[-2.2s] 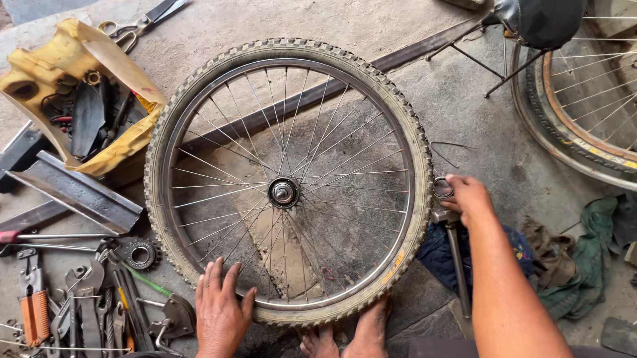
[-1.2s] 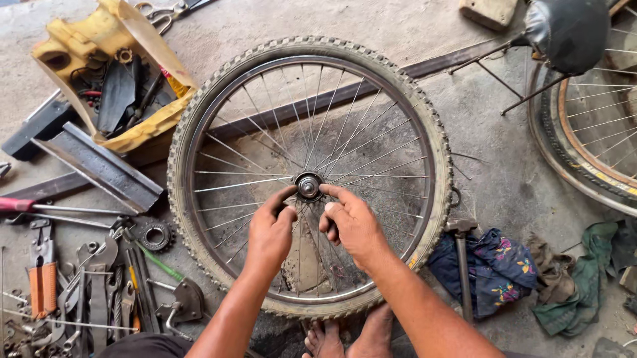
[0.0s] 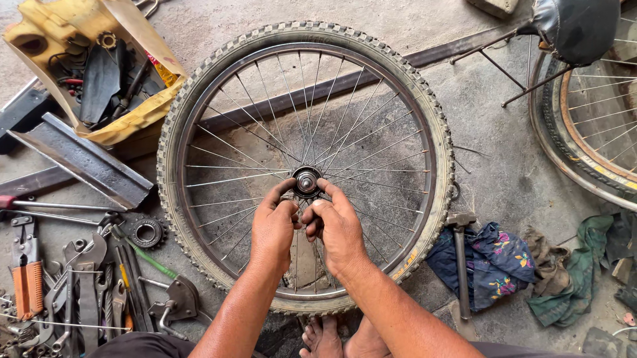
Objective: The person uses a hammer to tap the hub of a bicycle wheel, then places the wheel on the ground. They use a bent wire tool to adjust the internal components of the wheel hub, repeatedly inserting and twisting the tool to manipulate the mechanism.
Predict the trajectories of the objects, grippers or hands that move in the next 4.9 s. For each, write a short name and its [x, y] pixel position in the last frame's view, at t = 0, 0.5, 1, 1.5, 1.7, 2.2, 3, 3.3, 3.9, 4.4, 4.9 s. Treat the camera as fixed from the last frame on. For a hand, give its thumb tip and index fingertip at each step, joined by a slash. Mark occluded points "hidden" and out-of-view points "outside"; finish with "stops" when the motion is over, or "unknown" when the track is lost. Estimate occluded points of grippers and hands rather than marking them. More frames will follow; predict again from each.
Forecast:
bent wire tool: [465, 153] [465, 153] [465, 153] [465, 153] [465, 153] [476, 158] [412, 146] [350, 165] [341, 167] [316, 188] [330, 178]
left hand: [292, 206]/[295, 180] [295, 212]/[297, 183] [296, 213]/[297, 184] [292, 212]/[293, 183] [290, 211]/[291, 182] [305, 216]/[305, 185] [314, 209]/[293, 178] stops
right hand: [318, 204]/[316, 183] [313, 210]/[322, 183] [312, 213]/[322, 186] [309, 213]/[317, 184] [330, 196]/[330, 173] [497, 163]/[497, 153] [382, 159]/[388, 150] [337, 174]/[337, 170] [332, 177]/[328, 173] [329, 182]/[322, 175] [327, 178]/[323, 174]

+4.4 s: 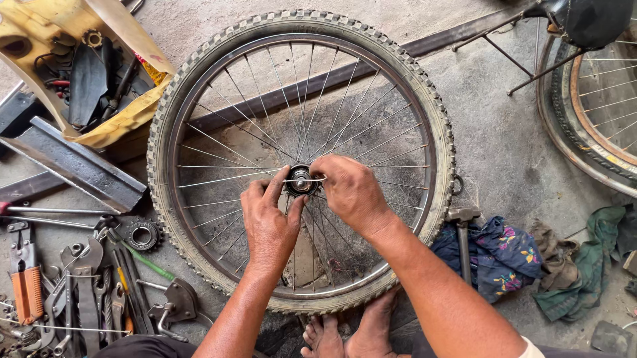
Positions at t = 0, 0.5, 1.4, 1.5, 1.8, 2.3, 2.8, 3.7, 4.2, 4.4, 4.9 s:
bent wire tool: [311, 180] [323, 170] [336, 189] [346, 170] [353, 157] [340, 146] [329, 149] [350, 176] [354, 175] [360, 167] [363, 162]
thin silver ring washer: hidden hidden hidden hidden hidden hidden hidden [302, 180] [297, 188] [288, 205] [268, 240]
left hand: [305, 201]/[287, 170] [305, 201]/[287, 170] [304, 201]/[287, 170] [306, 202]/[288, 171] [307, 203]/[287, 171] [307, 203]/[288, 171] [305, 203]/[287, 171] [308, 203]/[288, 168] [301, 194]/[295, 183] [284, 191]/[279, 188] [258, 228]/[271, 225]
right hand: [322, 174]/[315, 167] [320, 170]/[317, 166] [320, 173]/[320, 169] [325, 168]/[326, 165] [324, 164]/[328, 159] [327, 167]/[329, 164] [322, 170]/[324, 166] [324, 184]/[327, 179] [327, 182]/[328, 179] [332, 176]/[335, 171] [336, 175]/[337, 171]

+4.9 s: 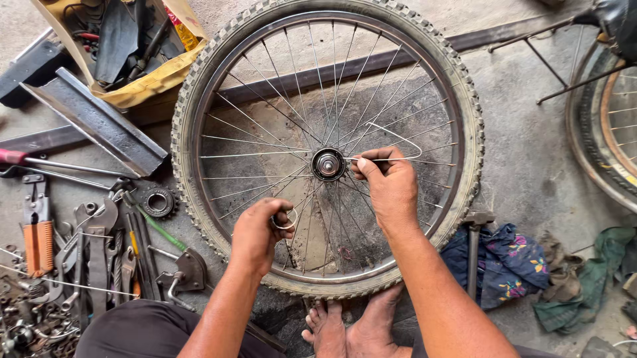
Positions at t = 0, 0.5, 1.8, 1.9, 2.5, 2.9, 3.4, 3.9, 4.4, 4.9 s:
bent wire tool: [396, 147] [382, 147] [390, 152] [390, 153] [362, 179] [356, 182] [352, 184] [353, 185] [335, 195] [345, 192]
thin silver ring washer: [284, 219] [296, 225] hidden hidden hidden hidden hidden hidden hidden hidden
left hand: [275, 205]/[288, 204] [295, 208]/[299, 209] [300, 203]/[295, 192] [314, 202]/[295, 177] [329, 186]/[310, 152] stops
right hand: [362, 160]/[364, 155] [354, 159]/[355, 158] [357, 162]/[359, 160] [357, 162]/[359, 160] [337, 182]/[340, 178] [337, 182]/[339, 178] [334, 183]/[335, 178] [335, 183]/[337, 177] [328, 185]/[328, 179] [328, 184]/[330, 178]

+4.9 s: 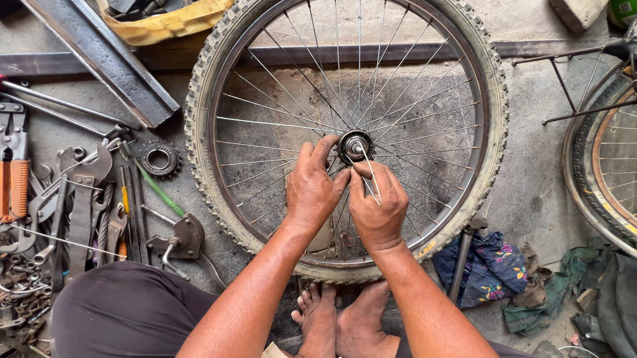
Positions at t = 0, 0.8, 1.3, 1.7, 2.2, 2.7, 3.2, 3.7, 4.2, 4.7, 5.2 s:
bent wire tool: [371, 183] [369, 183] [366, 183] [364, 177] [394, 192] [411, 190] [410, 189] [409, 188] [380, 181] [376, 186] [371, 188]
right hand: [354, 172]/[359, 167] [351, 175]/[356, 170] [350, 172]/[355, 167] [348, 170]/[354, 166] [366, 175]/[371, 174] [382, 173]/[386, 171] [382, 174]/[386, 172] [381, 173]/[385, 171] [357, 173]/[361, 171] [350, 174]/[356, 170] [350, 172]/[355, 169]

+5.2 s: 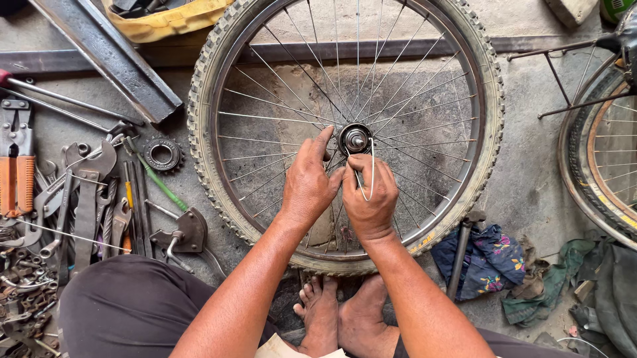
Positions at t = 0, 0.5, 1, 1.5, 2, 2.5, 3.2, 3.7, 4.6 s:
bent wire tool: [369, 180] [378, 183] [381, 184] [386, 192] [426, 204] [434, 225] [432, 264] [455, 287] outside
left hand: [345, 171]/[331, 125] [346, 170]/[331, 124] [339, 159]/[333, 144] [339, 160]/[338, 151] [332, 185]/[332, 173] [338, 215]/[328, 208] [348, 267]/[335, 255] [363, 327]/[356, 316] outside/[354, 335]
right hand: [349, 165]/[354, 162] [352, 165]/[357, 162] [350, 165]/[355, 163] [348, 174]/[353, 171] [367, 182]/[374, 178] [369, 204]/[378, 199] [349, 259]/[348, 238] [367, 296]/[362, 279] outside

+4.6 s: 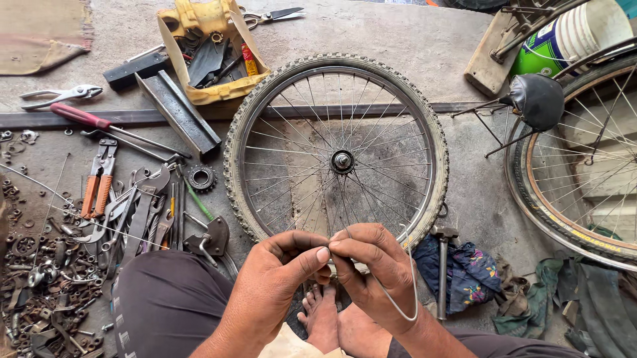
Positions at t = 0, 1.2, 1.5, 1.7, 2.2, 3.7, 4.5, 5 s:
bent wire tool: [406, 298] [388, 287] [383, 289] [377, 291] [372, 286] [369, 283] [366, 285] [375, 277]
left hand: [323, 251]/[329, 248] [313, 260]/[317, 262] [309, 261]/[312, 263] [308, 263]/[312, 263] [303, 263]/[308, 265] [311, 269]/[310, 268] [310, 269]/[309, 269] [309, 265]/[314, 259]
right hand: [329, 257]/[337, 243] [319, 269]/[324, 253] [316, 272]/[321, 255] [316, 271]/[320, 255] [314, 273]/[317, 258] [324, 273]/[324, 261] [323, 275]/[324, 263] [317, 269]/[325, 257]

